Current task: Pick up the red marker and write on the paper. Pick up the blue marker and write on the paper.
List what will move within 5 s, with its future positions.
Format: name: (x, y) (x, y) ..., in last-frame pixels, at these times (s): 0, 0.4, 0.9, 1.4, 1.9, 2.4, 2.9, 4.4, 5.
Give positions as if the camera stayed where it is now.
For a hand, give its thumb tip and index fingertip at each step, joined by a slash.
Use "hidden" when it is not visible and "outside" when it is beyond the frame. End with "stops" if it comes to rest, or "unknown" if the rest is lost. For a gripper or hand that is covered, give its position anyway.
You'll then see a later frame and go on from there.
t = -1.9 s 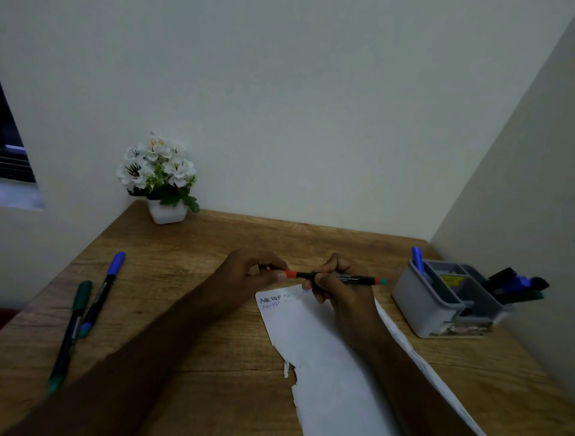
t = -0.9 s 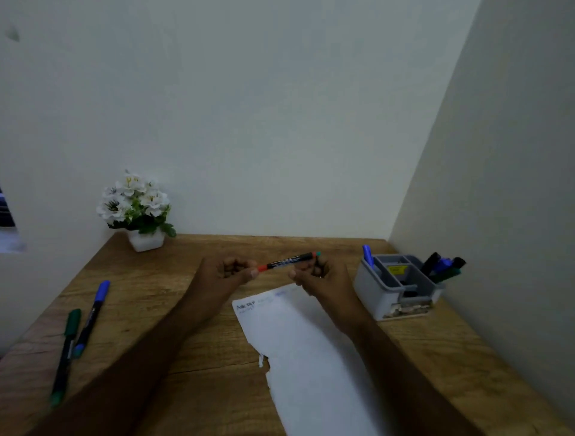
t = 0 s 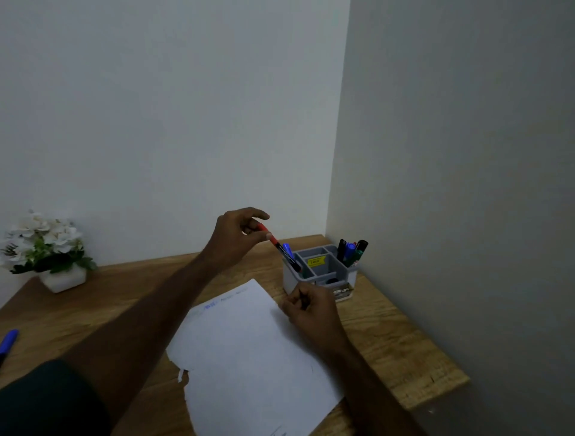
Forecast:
red marker: (279, 246) (297, 255) (293, 246) stops
blue marker: (4, 349) (4, 349) (4, 349) (4, 349) outside (55, 335) (191, 304) (233, 293) (233, 295)
blue marker cap: (8, 342) (8, 342) (8, 342) (8, 342) (5, 341) (52, 329) (193, 303) (191, 315) (192, 316)
left hand: (270, 234)/(267, 219) (295, 237)/(293, 229) (268, 256)/(269, 261) (140, 308)/(136, 322) outside outside (172, 303)/(176, 292) (186, 320)/(186, 303) (189, 320)/(188, 301)
right hand: (282, 303)/(289, 309) (283, 303)/(289, 310) (283, 303)/(290, 310) (172, 311)/(179, 316) outside (59, 338)/(68, 330) (194, 311)/(195, 307) (210, 303)/(210, 310) (211, 307)/(217, 314)

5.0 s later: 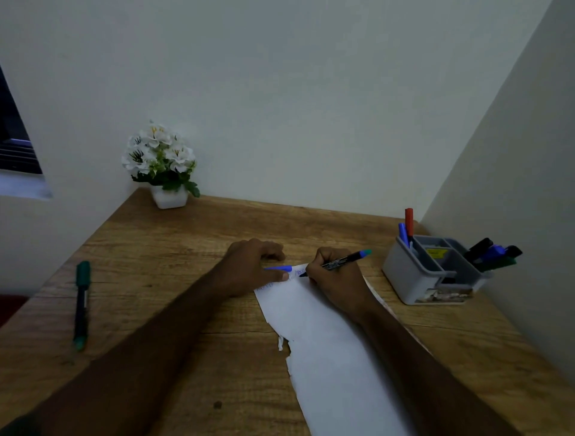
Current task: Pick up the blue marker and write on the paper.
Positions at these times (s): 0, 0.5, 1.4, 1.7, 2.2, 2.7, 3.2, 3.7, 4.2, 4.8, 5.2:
right hand: (311, 268)/(317, 277) (307, 269)/(317, 278) (311, 266)/(322, 274) (311, 268)/(322, 276) (311, 267)/(323, 276) (313, 267)/(325, 273) (311, 267)/(324, 277) (311, 266)/(324, 275) (311, 264)/(325, 272) (319, 264)/(323, 270) (317, 268)/(331, 274)

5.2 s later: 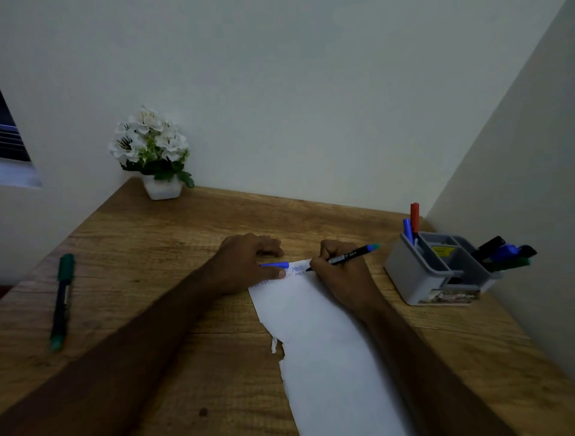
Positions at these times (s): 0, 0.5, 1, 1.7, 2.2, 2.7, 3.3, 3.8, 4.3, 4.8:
blue marker: (342, 258) (343, 258) (343, 257) (344, 257) (344, 257) (351, 254) (346, 254) (340, 253) (330, 247) (315, 223)
blue marker cap: (276, 265) (276, 266) (276, 266) (277, 265) (276, 265) (276, 256) (283, 245) (293, 253) (292, 242) (288, 218)
left hand: (285, 271)/(284, 250) (285, 272)/(284, 250) (285, 271)/(284, 250) (286, 272)/(285, 250) (286, 271)/(285, 250) (282, 257)/(283, 249) (286, 246)/(297, 240) (299, 253)/(306, 249) (298, 248)/(298, 239) (300, 222)/(298, 211)
right hand: (315, 264)/(329, 271) (314, 265)/(329, 272) (315, 263)/(327, 269) (316, 263)/(331, 270) (316, 262)/(332, 269) (324, 247)/(323, 255) (328, 245)/(329, 253) (314, 249)/(319, 262) (312, 242)/(321, 252) (359, 265)/(362, 272)

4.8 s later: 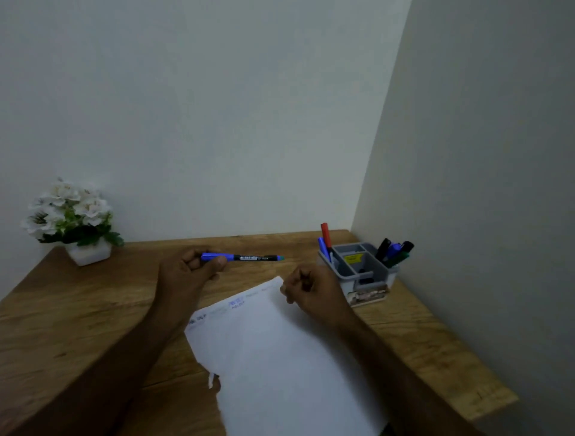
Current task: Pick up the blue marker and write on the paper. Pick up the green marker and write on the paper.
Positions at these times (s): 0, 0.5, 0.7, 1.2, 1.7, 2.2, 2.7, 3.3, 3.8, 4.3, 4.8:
blue marker: (242, 257) (310, 226) (323, 244) (330, 252) (333, 248) stops
green marker: outside outside outside outside outside outside outside (189, 285) (228, 289) (257, 274) (267, 288)
blue marker cap: (216, 257) (291, 210) (312, 223) (327, 239) stops
green marker cap: outside outside outside outside outside outside outside (188, 272) (226, 287) (226, 299) (221, 301)
left hand: (223, 259)/(219, 250) (301, 217)/(299, 204) (320, 231)/(323, 213) (334, 244)/(333, 221) (273, 272)/(269, 278) (131, 298)/(119, 311) outside (140, 277)/(145, 289) (223, 285)/(228, 283) (223, 298)/(221, 296) (230, 306)/(228, 284)
right hand: (285, 286)/(288, 292) (303, 301)/(305, 305) (303, 301)/(305, 305) (302, 299)/(304, 303) (305, 297)/(307, 302) (167, 317)/(169, 321) outside (195, 282)/(199, 288) (230, 290)/(244, 295) (264, 286)/(256, 274) (253, 283)/(249, 293)

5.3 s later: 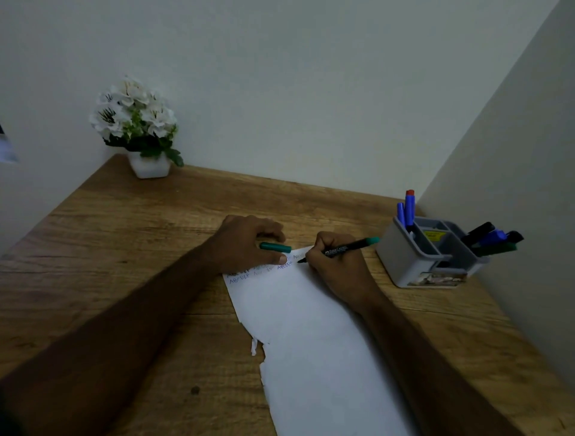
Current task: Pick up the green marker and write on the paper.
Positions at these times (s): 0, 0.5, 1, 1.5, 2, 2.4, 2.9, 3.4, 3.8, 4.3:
right hand: (309, 254)/(317, 264) (306, 253)/(320, 264) (310, 254)/(323, 262) (310, 253)/(324, 262) (311, 254)/(327, 262) (312, 252)/(326, 259) (313, 253)/(330, 260) stops

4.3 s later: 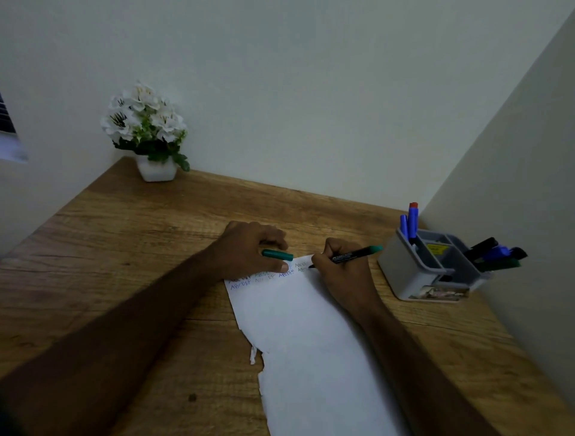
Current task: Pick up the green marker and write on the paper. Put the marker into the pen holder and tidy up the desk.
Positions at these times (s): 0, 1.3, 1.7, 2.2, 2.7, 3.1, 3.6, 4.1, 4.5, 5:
green marker: (347, 257) (348, 255) (358, 254) (367, 251) (349, 249) (340, 252) (398, 206) (504, 252) (458, 226) (446, 231)
green marker cap: (278, 254) (277, 255) (280, 250) (300, 242) (305, 247) (298, 252) (368, 237) (533, 250) (458, 213) (439, 220)
left hand: (290, 262)/(289, 242) (290, 263)/(289, 242) (283, 249)/(288, 239) (297, 237)/(305, 237) (302, 246)/(308, 245) (303, 254)/(306, 255) (332, 244)/(332, 241) (412, 284)/(394, 259) (408, 284)/(400, 261) (419, 263)/(421, 259)
right hand: (317, 260)/(333, 267) (320, 259)/(335, 266) (331, 247)/(331, 256) (341, 245)/(343, 252) (318, 245)/(325, 253) (308, 253)/(320, 263) (373, 217)/(364, 211) (487, 249)/(491, 243) (428, 234)/(433, 205) (567, 261)/(560, 260)

